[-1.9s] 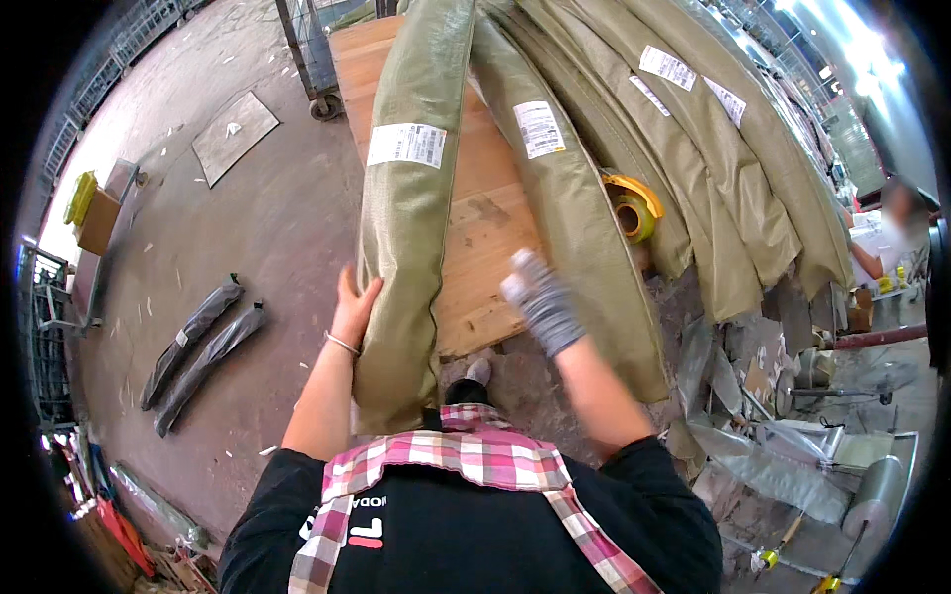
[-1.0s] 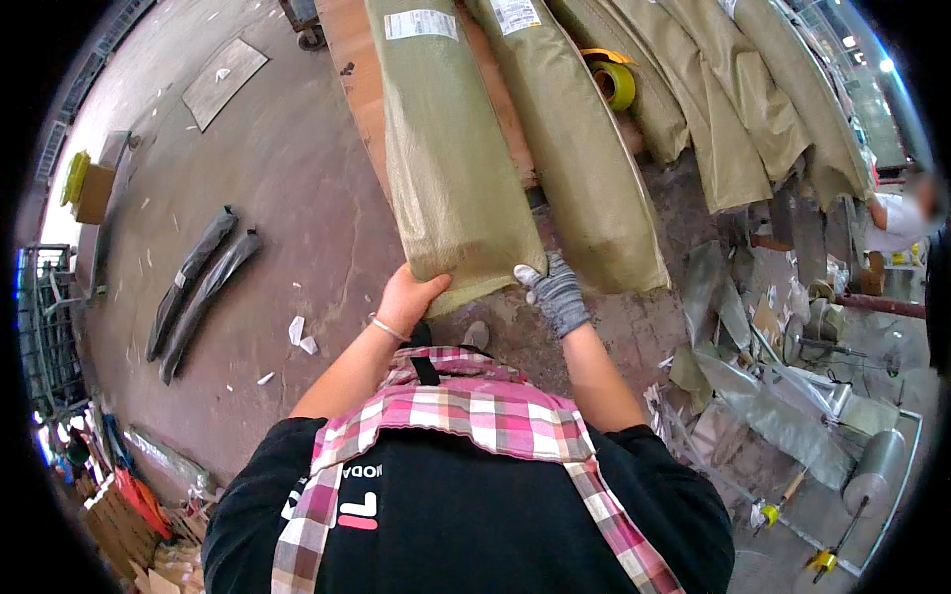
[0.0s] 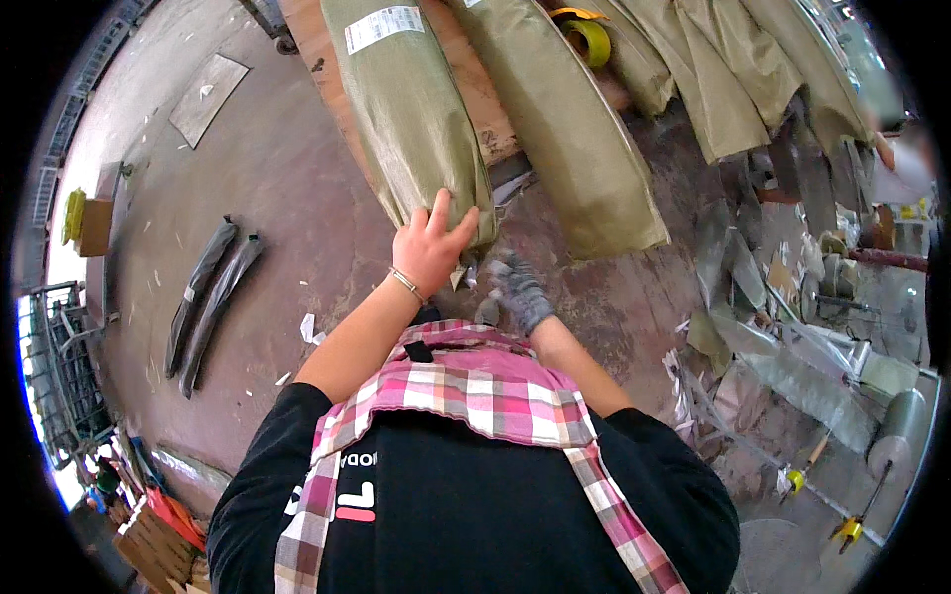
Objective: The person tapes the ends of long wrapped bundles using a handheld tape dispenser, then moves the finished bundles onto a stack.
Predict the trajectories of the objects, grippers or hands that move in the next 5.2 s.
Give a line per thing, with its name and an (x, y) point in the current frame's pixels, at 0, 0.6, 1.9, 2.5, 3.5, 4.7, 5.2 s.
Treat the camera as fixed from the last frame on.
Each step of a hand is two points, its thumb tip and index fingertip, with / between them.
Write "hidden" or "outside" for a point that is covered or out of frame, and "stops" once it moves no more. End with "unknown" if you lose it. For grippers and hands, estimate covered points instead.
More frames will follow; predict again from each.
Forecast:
long olive wrapped bundle: (394, 62) (401, 64) (406, 72) (406, 72) (443, 97) (453, 97) (432, 88)
orange tape dispenser with yellow roll: (584, 36) (584, 36) (623, 204) (567, 370) (521, 321) (540, 327) (573, 279)
left hand: (449, 237)/(475, 213) (467, 279)/(494, 257) (580, 272)/(553, 183) (540, 339)/(527, 342) (507, 224)/(478, 189) (500, 241)/(469, 233) (485, 245)/(499, 251)
right hand: (480, 296)/(473, 279) (469, 313)/(458, 289) (656, 232)/(677, 196) (587, 350)/(550, 349) (509, 300)/(521, 280) (529, 347)/(546, 318) (574, 292)/(601, 262)

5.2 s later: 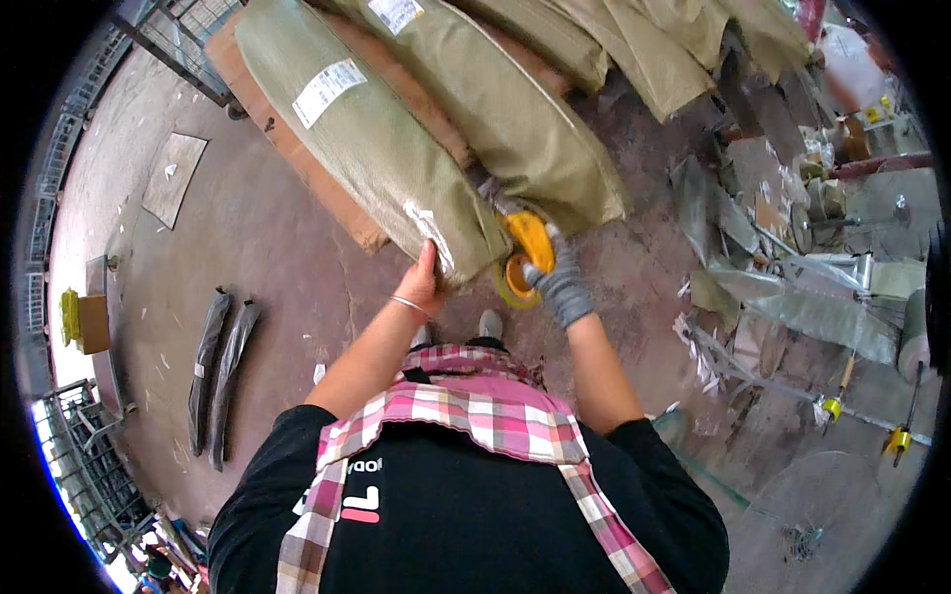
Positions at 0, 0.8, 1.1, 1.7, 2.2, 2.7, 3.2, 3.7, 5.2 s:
long olive wrapped bundle: (345, 113) (349, 107) (349, 107) (381, 102) (405, 99) (408, 117) (410, 101) (386, 99) hidden
orange tape dispenser with yellow roll: (525, 255) (535, 266) (558, 206) (497, 258) (455, 296) (608, 222) (528, 251) (546, 193) hidden
left hand: (426, 241)/(448, 246) (463, 276)/(483, 296) (371, 288)/(380, 305) (416, 270)/(444, 221) (507, 216)/(523, 192) (446, 262)/(468, 240) (493, 218)/(508, 199) (451, 244)/(470, 224) unknown
right hand: (529, 268)/(550, 234) (546, 304)/(552, 258) (581, 212)/(561, 192) (470, 257)/(456, 263) (435, 308)/(442, 300) (660, 233)/(624, 206) (474, 288)/(478, 246) (556, 186)/(550, 177) unknown

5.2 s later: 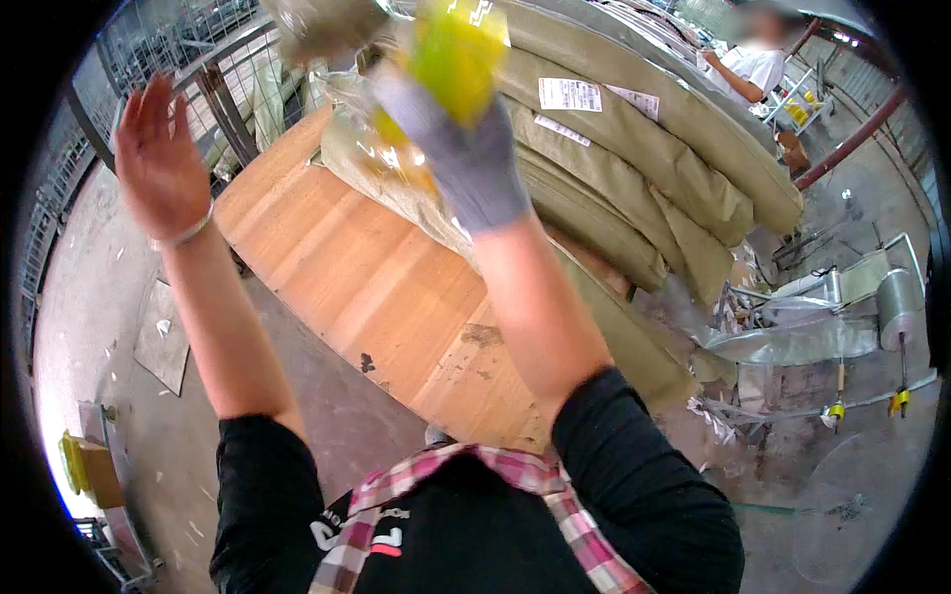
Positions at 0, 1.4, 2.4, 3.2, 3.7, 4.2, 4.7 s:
long olive wrapped bundle: (443, 220) (404, 287) (404, 260) (425, 284) (435, 283) (445, 297) (445, 297)
orange tape dispenser with yellow roll: (443, 74) (602, 329) (598, 317) (598, 317) (565, 312) (681, 450) (658, 497)
left hand: (132, 134)/(158, 86) (533, 423)/(506, 392) (535, 437)/(554, 408) (570, 454)/(587, 429) (581, 453)/(582, 430) (617, 456)/(602, 423) (628, 477)/(622, 477)
right hand: (393, 110)/(401, 81) (582, 358)/(578, 332) (558, 449)/(548, 442) (578, 460)/(569, 461) (559, 313)/(565, 293) (659, 440)/(636, 401) (631, 488)/(617, 462)

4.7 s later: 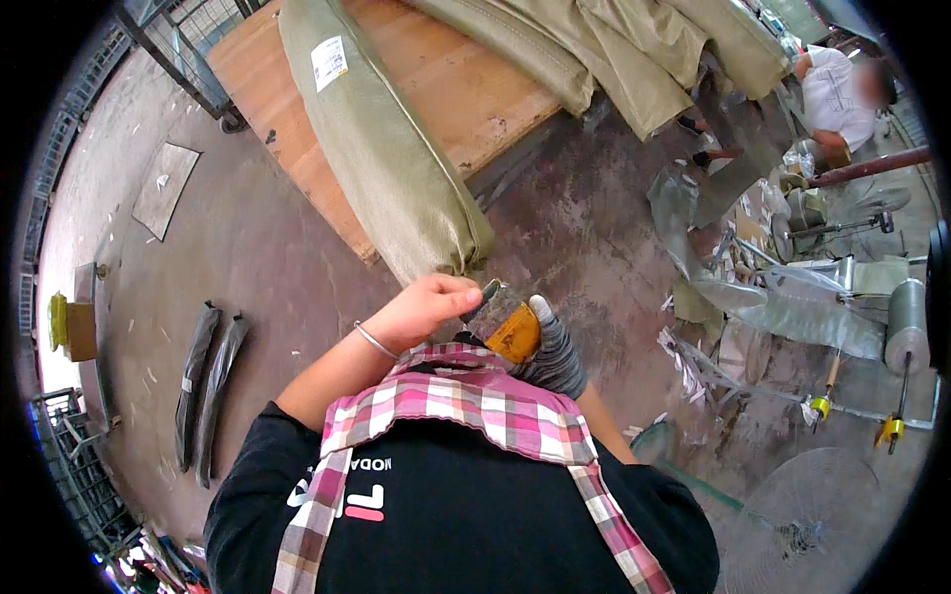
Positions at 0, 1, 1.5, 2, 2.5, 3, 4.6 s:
long olive wrapped bundle: (354, 97) (360, 100) (359, 97) (359, 97) (353, 97) (362, 98) (416, 97)
orange tape dispenser with yellow roll: (505, 327) (520, 307) (522, 324) (496, 347) (499, 283) (523, 252) hidden
left hand: (478, 293)/(483, 304) (365, 207)/(369, 207) (475, 289)/(479, 285) (396, 218)/(380, 222) (389, 225)/(371, 234) (416, 283)/(422, 269) (454, 308)/(487, 266)
right hand: (505, 338)/(501, 305) (521, 309)/(534, 282) (544, 341)/(522, 330) (489, 379)/(497, 342) (500, 278)/(515, 255) (524, 282)/(541, 228) (499, 300)/(489, 297)

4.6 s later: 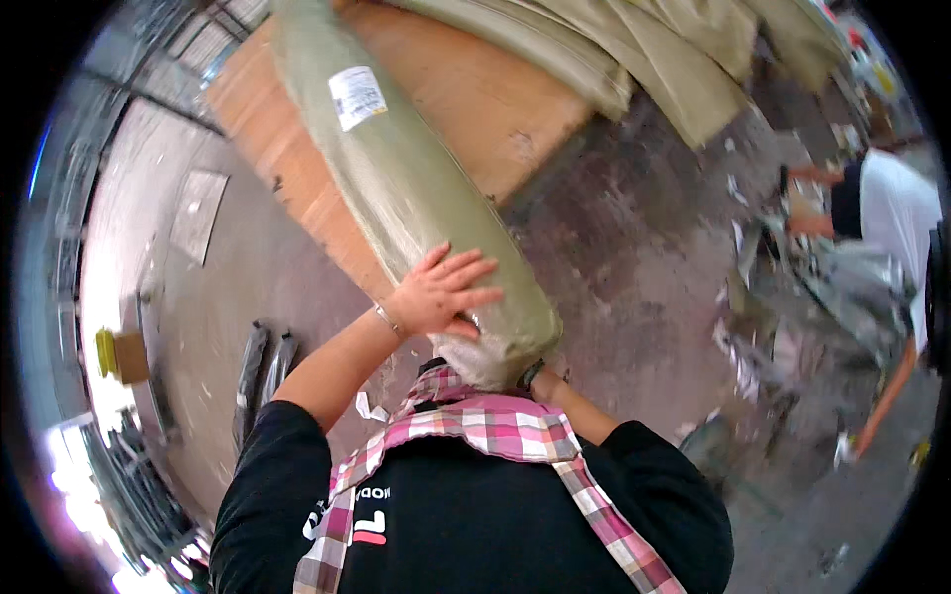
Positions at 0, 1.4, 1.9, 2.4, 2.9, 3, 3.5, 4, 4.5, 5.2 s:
long olive wrapped bundle: (379, 137) (428, 85) (372, 111) (340, 112) (340, 100) (338, 113) (339, 353) (400, 521) stops
long olive wrapped bundle: (795, 37) (795, 37) (795, 37) (795, 37) (795, 37) (795, 37) (795, 37) (795, 37) outside outside
orange tape dispenser with yellow roll: hidden (491, 318) (576, 201) (478, 87) stops
left hand: (470, 333)/(498, 289) (563, 213)/(570, 190) (488, 285)/(503, 257) (466, 262)/(475, 227) (373, 134)/(396, 121) (372, 147)/(395, 132) (393, 362)/(400, 339) (396, 460)/(401, 451) (360, 336)/(360, 330) (321, 343)/(319, 334)
right hand: (523, 314)/(513, 311) (552, 306)/(528, 296) (561, 205)/(568, 187) (497, 134)/(492, 115) (579, 249)/(603, 229) (589, 241)/(607, 224) (580, 232)/(579, 251) (477, 422)/(479, 414) outside/(795, 28) (400, 77)/(384, 53)

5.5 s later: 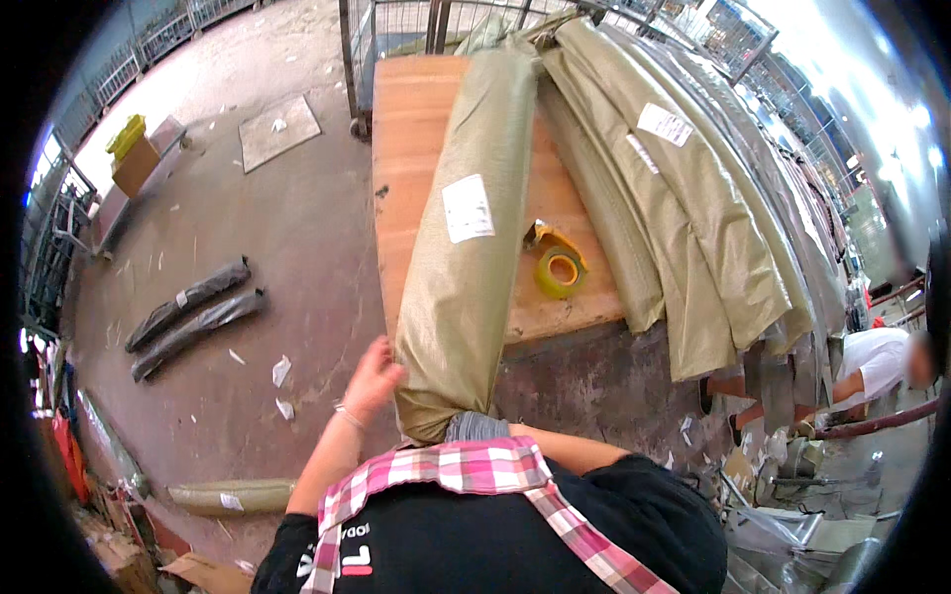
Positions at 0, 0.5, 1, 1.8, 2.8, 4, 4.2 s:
long olive wrapped bundle: (473, 223) (457, 242) (497, 264) (507, 257) (493, 237) (506, 267) (506, 267)
orange tape dispenser with yellow roll: (557, 263) (557, 263) (557, 263) (557, 263) (557, 263) (548, 468) (548, 468)
left hand: (402, 368)/(385, 340) (470, 416)/(445, 383) (484, 422)/(513, 393) (495, 406)/(525, 390) (496, 412)/(516, 400) (537, 453)/(530, 456) (532, 422)/(523, 431)
right hand: (436, 421)/(436, 404) (507, 421)/(523, 397) (522, 450)/(526, 439) (476, 451)/(464, 447) (578, 298)/(583, 291) (566, 476)/(555, 455) (566, 485)/(556, 472)

